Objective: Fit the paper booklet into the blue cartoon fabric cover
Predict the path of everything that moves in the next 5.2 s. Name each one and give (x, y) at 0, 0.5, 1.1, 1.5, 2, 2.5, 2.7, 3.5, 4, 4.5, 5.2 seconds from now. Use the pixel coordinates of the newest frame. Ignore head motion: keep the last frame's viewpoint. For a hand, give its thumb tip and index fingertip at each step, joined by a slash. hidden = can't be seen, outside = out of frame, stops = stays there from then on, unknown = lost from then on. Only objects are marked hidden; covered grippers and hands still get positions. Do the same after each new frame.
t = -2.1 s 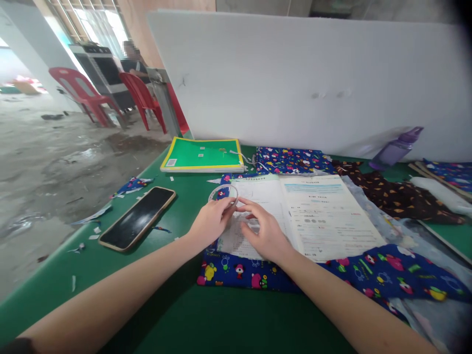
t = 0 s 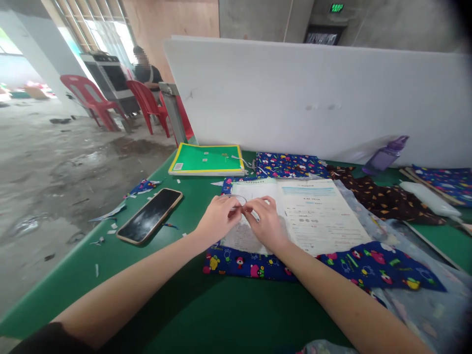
thin white tape roll: (234, 206) (196, 194) stops
short white strip of tape: (243, 208) (246, 216) (238, 222) (237, 215) (226, 212) (222, 226) (220, 230) (219, 231) (219, 234) hidden hidden
left hand: (240, 209)/(239, 213) (206, 200)/(209, 197) (219, 210)/(217, 208) (230, 232)/(218, 225) (224, 228)/(215, 233) (221, 230)/(218, 234) (219, 232)/(216, 234) (218, 232)/(216, 236) (217, 233)/(216, 234) (217, 233)/(216, 232) (220, 222)/(214, 229)
right hand: (247, 210)/(245, 214) (247, 215)/(245, 216) (236, 226)/(236, 224) (239, 213)/(236, 215) (230, 210)/(229, 209) (228, 227)/(226, 229) (227, 235)/(226, 236) (222, 233)/(220, 234) (219, 233)/(220, 233) (219, 233)/(222, 223) (221, 230)/(227, 229)

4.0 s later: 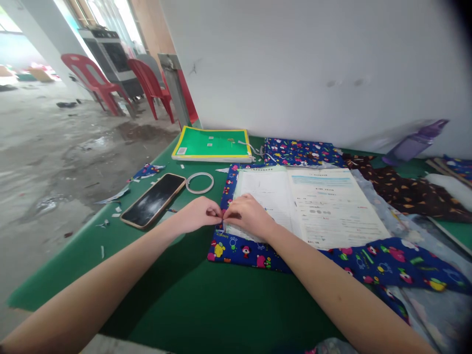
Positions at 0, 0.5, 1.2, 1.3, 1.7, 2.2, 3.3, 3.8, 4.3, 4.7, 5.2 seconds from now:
left hand: (222, 221)/(221, 222) (222, 221)/(220, 220) (225, 211)/(219, 217) (225, 210)/(219, 217) (226, 211)/(222, 217) (226, 209)/(221, 216) (226, 215)/(222, 218) (225, 212)/(221, 218) (226, 206)/(219, 223) (226, 210)/(215, 223) (227, 210)/(217, 222)
right hand: (224, 221)/(225, 222) (224, 221)/(227, 211) (226, 219)/(232, 217) (226, 218)/(227, 216) (228, 219)/(230, 220) (230, 223)/(234, 225) (226, 218)/(228, 219) (227, 220)/(229, 220) (224, 219)/(228, 220) (224, 217)/(236, 218) (224, 214)/(241, 215)

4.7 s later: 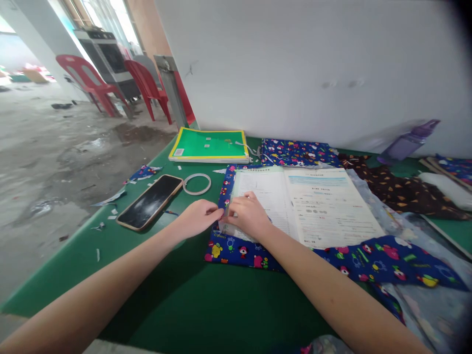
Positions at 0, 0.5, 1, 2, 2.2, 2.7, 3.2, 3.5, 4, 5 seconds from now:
short white strip of tape: hidden hidden hidden (227, 213) (227, 214) (227, 212) (225, 220) (224, 222) (222, 225) (222, 227)
left hand: (223, 211)/(212, 224) (224, 211)/(214, 223) (224, 212)/(218, 222) (225, 222)/(224, 225) (225, 224)/(224, 225) (227, 228)/(214, 233) (220, 227)/(216, 230) stops
right hand: (221, 217)/(233, 219) (221, 215)/(238, 215) (225, 219)/(233, 221) (235, 206)/(231, 207) (233, 207)/(230, 208) (236, 205)/(231, 206) (232, 219)/(230, 221) (229, 225)/(231, 227) (226, 220)/(222, 222) (225, 225)/(224, 229)

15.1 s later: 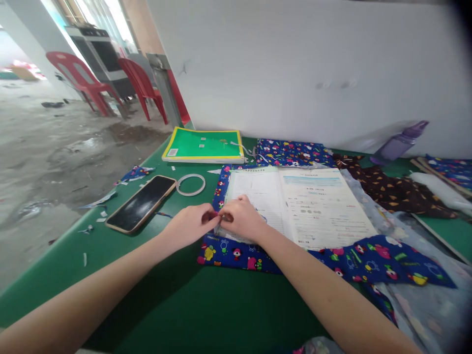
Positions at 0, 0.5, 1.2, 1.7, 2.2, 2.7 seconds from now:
short white strip of tape: (218, 225) (221, 208) (220, 211) (180, 227) stops
left hand: (220, 218)/(212, 222) (218, 213)/(211, 218) (217, 215)/(212, 219) (216, 215)/(213, 220) (192, 202)/(188, 197) (151, 211)/(135, 202)
right hand: (222, 221)/(222, 223) (228, 211)/(227, 213) (225, 210)/(226, 213) (221, 217)/(224, 219) (229, 205)/(230, 206) (215, 209)/(208, 210)

